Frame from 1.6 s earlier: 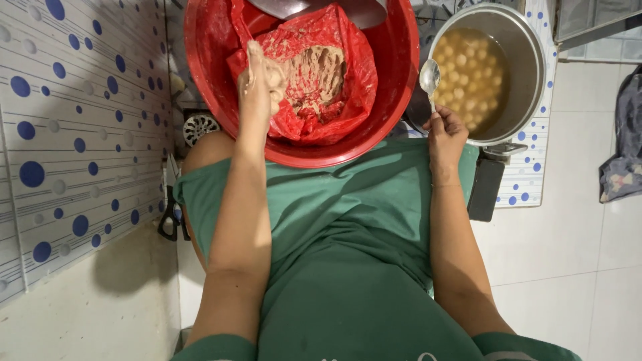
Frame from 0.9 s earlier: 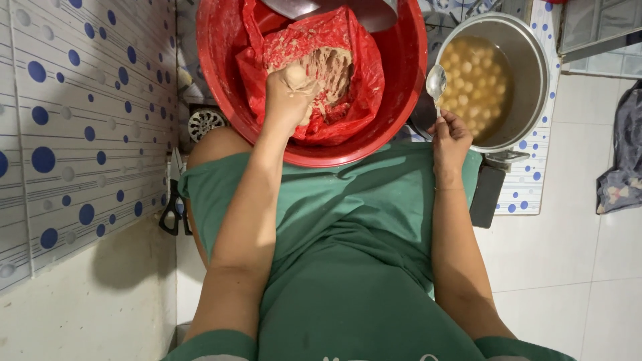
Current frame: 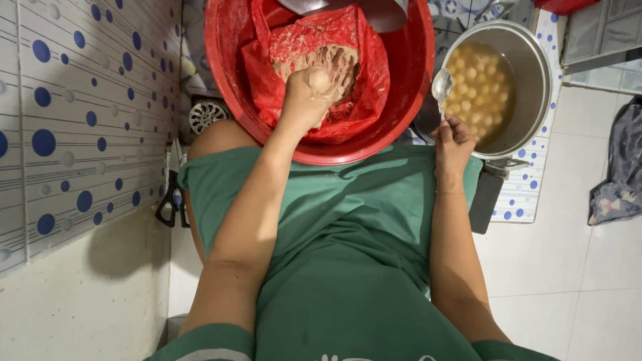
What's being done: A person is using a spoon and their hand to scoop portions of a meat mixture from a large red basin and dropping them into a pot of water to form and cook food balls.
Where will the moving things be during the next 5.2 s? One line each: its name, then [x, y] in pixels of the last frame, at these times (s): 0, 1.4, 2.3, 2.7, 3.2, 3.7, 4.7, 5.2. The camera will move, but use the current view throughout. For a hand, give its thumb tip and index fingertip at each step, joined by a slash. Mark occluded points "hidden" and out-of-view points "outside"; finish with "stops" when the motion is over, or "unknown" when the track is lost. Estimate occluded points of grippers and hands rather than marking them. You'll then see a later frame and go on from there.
metal spoon: [441, 92] [443, 93] [354, 77] [348, 91] [368, 103] [485, 97] [487, 65] [348, 138]
handful of meat paste: [319, 86] [328, 98] [337, 104] [333, 101] [333, 95] [321, 97] [325, 102] [341, 109]
small meatball: hidden hidden [336, 84] [337, 90] [362, 95] [483, 90] hidden hidden
left hand: [340, 88]/[328, 91] [340, 67]/[336, 99] [361, 94]/[342, 101] [342, 98]/[339, 99] [338, 96]/[333, 96] [327, 97]/[323, 101] [342, 93]/[331, 98] [351, 77]/[342, 92]
right hand: [445, 121]/[442, 113] [449, 125]/[447, 117] [382, 114]/[373, 101] [372, 119]/[363, 113] [386, 129]/[380, 121] [492, 119]/[489, 113] [492, 96]/[488, 90] [368, 155]/[363, 148]

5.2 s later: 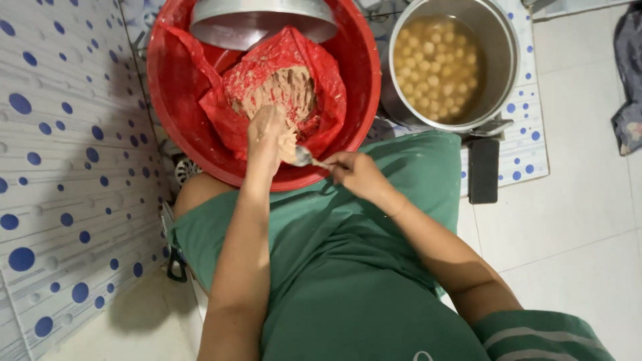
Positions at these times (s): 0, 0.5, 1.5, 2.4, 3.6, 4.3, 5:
metal spoon: [308, 158] [333, 159] [351, 128] stops
handful of meat paste: [284, 138] [303, 132] [278, 140] [278, 159] [272, 147] [274, 151] [284, 157]
left hand: [281, 107]/[279, 123] [337, 141]/[325, 135] [284, 130]/[273, 130] [288, 146]/[281, 142] [296, 143]/[280, 149] [295, 144]/[286, 145] [304, 149]/[302, 147]
right hand: [331, 168]/[325, 163] [345, 162]/[337, 159] [366, 150]/[360, 141] stops

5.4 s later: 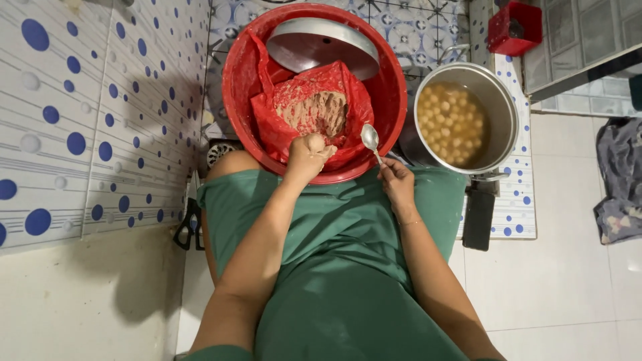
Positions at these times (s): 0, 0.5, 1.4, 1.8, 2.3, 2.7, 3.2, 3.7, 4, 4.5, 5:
metal spoon: [372, 143] [371, 140] [333, 147] [333, 152] [406, 137] [476, 133] [484, 131] [474, 124] [469, 128] [503, 104] [496, 122]
handful of meat paste: [316, 145] [320, 147] [328, 156] [319, 155] [317, 151] stops
small meatball: hidden hidden [324, 146] [324, 150] [401, 128] [472, 128] hidden hidden hidden hidden hidden
left hand: [327, 148]/[322, 151] [340, 146]/[334, 141] [334, 154]/[331, 159] [326, 156]/[319, 156] [325, 154]/[320, 155] [325, 156]/[319, 158] [325, 157]/[318, 161] [326, 154]/[318, 159] [325, 156]/[316, 162] [326, 156]/[319, 160] [327, 158]/[321, 161]
right hand: [383, 164]/[379, 159] [388, 166]/[383, 158] [355, 174]/[345, 163] [353, 174]/[346, 170] [421, 160]/[415, 156] [481, 146]/[480, 143] [485, 144]/[485, 141] [478, 138]/[475, 136] [472, 143]/[470, 139] [508, 129]/[506, 120] [495, 143]/[498, 131]

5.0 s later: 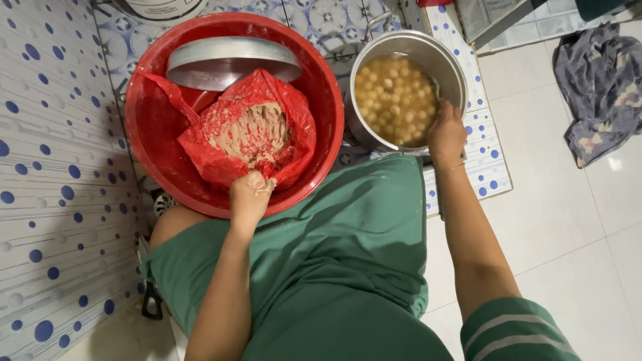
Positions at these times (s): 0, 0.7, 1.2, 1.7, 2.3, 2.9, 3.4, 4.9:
metal spoon: [437, 93] [400, 99] [278, 207] [280, 193] [326, 146] [339, 128] [339, 129] [335, 131]
handful of meat paste: [257, 183] [251, 182] [252, 178] [259, 179] [239, 182] [254, 182] [252, 179] [251, 177]
left hand: [272, 184]/[267, 188] [268, 172]/[248, 185] [274, 176]/[261, 170] [265, 172]/[272, 177] [251, 163]/[239, 164] [256, 165]/[260, 186] [274, 177]/[265, 168] [259, 167]/[260, 172]
right hand: [442, 116]/[441, 103] [414, 129]/[409, 119] [310, 210]/[300, 208] [303, 195]/[295, 193] [351, 160]/[345, 154] [357, 153]/[352, 146] stops

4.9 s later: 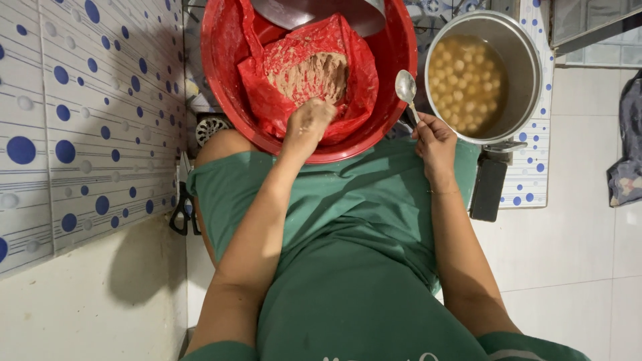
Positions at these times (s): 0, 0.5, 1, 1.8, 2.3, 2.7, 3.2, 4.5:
metal spoon: [407, 93] [356, 100] [329, 107] [341, 119] [474, 95] [493, 91] [453, 52] [426, 34]
handful of meat paste: [318, 115] [315, 113] [316, 122] [312, 117] [310, 122] [310, 121] [316, 123] [308, 59]
small meatball: hidden hidden [311, 112] [334, 113] [471, 87] hidden hidden hidden
left hand: [329, 107]/[328, 113] [341, 126]/[332, 108] [335, 118]/[321, 131] [320, 123]/[317, 120] [321, 124]/[313, 127] [321, 125]/[315, 130] [327, 126]/[318, 130] [313, 72]/[321, 50]
right hand: [421, 123]/[416, 114] [381, 129]/[371, 117] [360, 138]/[346, 126] [367, 146]/[359, 134] [480, 113]/[478, 108] [496, 110]/[495, 105] [446, 84]/[445, 91] [432, 66]/[428, 58]

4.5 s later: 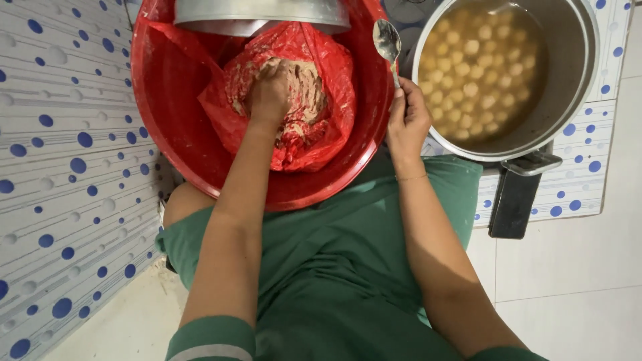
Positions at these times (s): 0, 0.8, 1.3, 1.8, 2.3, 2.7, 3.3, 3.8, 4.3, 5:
metal spoon: [389, 49] [387, 50] [387, 50] [393, 50] [400, 51] stops
handful of meat paste: [271, 75] [277, 80] [276, 94] [278, 98] [257, 110] [222, 120] [219, 122] [249, 129] [257, 129] [247, 131]
left hand: [280, 90]/[284, 61] [295, 89]/[287, 79] [300, 109]/[292, 96] [295, 117]/[287, 108] [260, 108]/[254, 89] [215, 104]/[211, 100] [221, 93]/[209, 93] [236, 97]/[234, 84] [270, 107]/[260, 100] [250, 99]/[254, 107]
right hand: [401, 92]/[397, 79] [401, 92]/[395, 79] [400, 92]/[394, 79] [406, 91]/[400, 79] [411, 89]/[406, 79] stops

